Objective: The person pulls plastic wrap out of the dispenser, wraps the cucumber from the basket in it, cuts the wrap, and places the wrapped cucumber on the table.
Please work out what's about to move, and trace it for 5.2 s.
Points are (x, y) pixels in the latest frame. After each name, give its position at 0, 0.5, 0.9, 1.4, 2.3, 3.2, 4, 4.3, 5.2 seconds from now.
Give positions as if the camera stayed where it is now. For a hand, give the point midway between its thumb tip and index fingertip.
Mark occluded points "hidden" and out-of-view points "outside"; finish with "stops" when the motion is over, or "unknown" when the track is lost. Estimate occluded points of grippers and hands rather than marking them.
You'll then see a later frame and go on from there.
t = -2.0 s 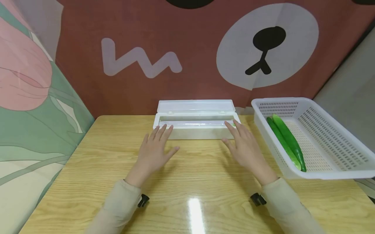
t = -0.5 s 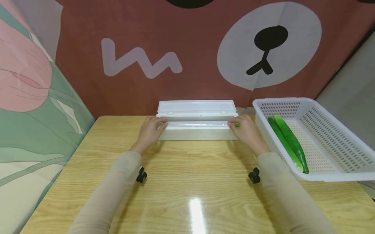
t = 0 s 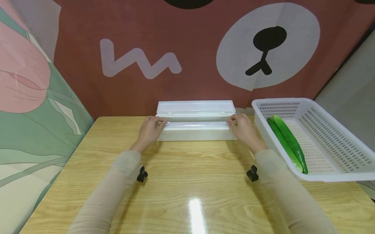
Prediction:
clear plastic wrap sheet: (196, 124) (196, 121) (196, 121) (196, 119) (196, 115) (196, 112) (196, 109) (196, 108) (197, 103)
left hand: (167, 122) (166, 118) (168, 119) (167, 115) (164, 110) (163, 104) (162, 97) (162, 95) (161, 86)
right hand: (230, 120) (228, 119) (228, 118) (229, 112) (230, 106) (231, 100) (233, 95) (233, 92) (236, 83)

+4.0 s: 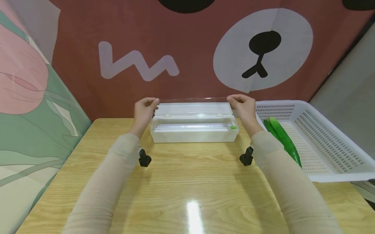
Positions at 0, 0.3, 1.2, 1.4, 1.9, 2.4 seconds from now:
clear plastic wrap sheet: (193, 111) (193, 110) (194, 105) (194, 104) (194, 101) (194, 99)
left hand: (160, 99) (159, 97) (158, 88) (158, 86) (156, 82) (154, 80)
right hand: (229, 97) (230, 94) (232, 85) (233, 84) (233, 81) (234, 76)

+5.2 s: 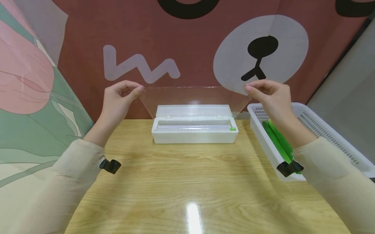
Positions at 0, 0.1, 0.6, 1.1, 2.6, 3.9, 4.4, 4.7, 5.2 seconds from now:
clear plastic wrap sheet: (195, 102) (195, 104) (196, 121) (195, 135) (195, 162) stops
left hand: (144, 88) (144, 92) (143, 116) (142, 141) (156, 197) (160, 182) (160, 170) (161, 166) (161, 167)
right hand: (246, 86) (248, 92) (253, 118) (252, 143) (236, 197) (236, 195) (242, 186) (248, 170) (259, 143)

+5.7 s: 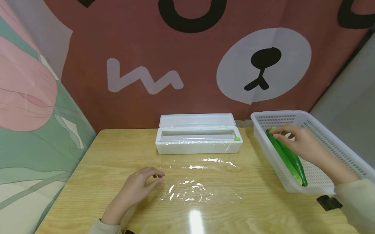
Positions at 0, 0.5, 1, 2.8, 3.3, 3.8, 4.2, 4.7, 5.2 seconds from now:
thick green cucumber: (293, 157) (293, 157) (293, 157) hidden hidden hidden (293, 138) (292, 134) (289, 134)
right hand: (274, 135) (274, 124) (284, 116) unknown

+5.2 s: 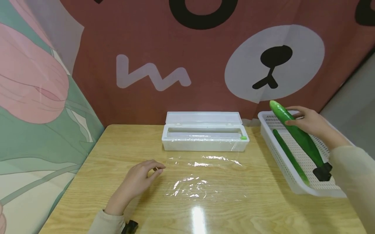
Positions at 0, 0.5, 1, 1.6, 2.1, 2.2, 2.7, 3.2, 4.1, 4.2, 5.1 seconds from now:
thick green cucumber: (299, 135) (291, 137) (276, 142) (252, 150) (229, 158) (226, 160) (210, 167) (204, 170) stops
right hand: (288, 115) (275, 117) (259, 124) (235, 137) (213, 149) (209, 152) (196, 162) (191, 169) (190, 172) (191, 172) (206, 166)

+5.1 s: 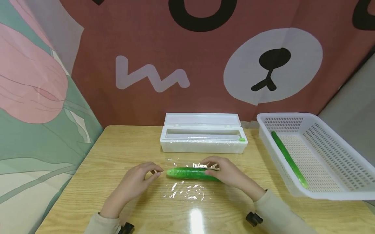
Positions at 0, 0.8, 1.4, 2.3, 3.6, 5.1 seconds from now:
left hand: (163, 174) (167, 185) (168, 197) (166, 201) (164, 193) (169, 166)
right hand: (204, 168) (229, 173) (243, 185) (246, 202) (250, 192) (245, 169)

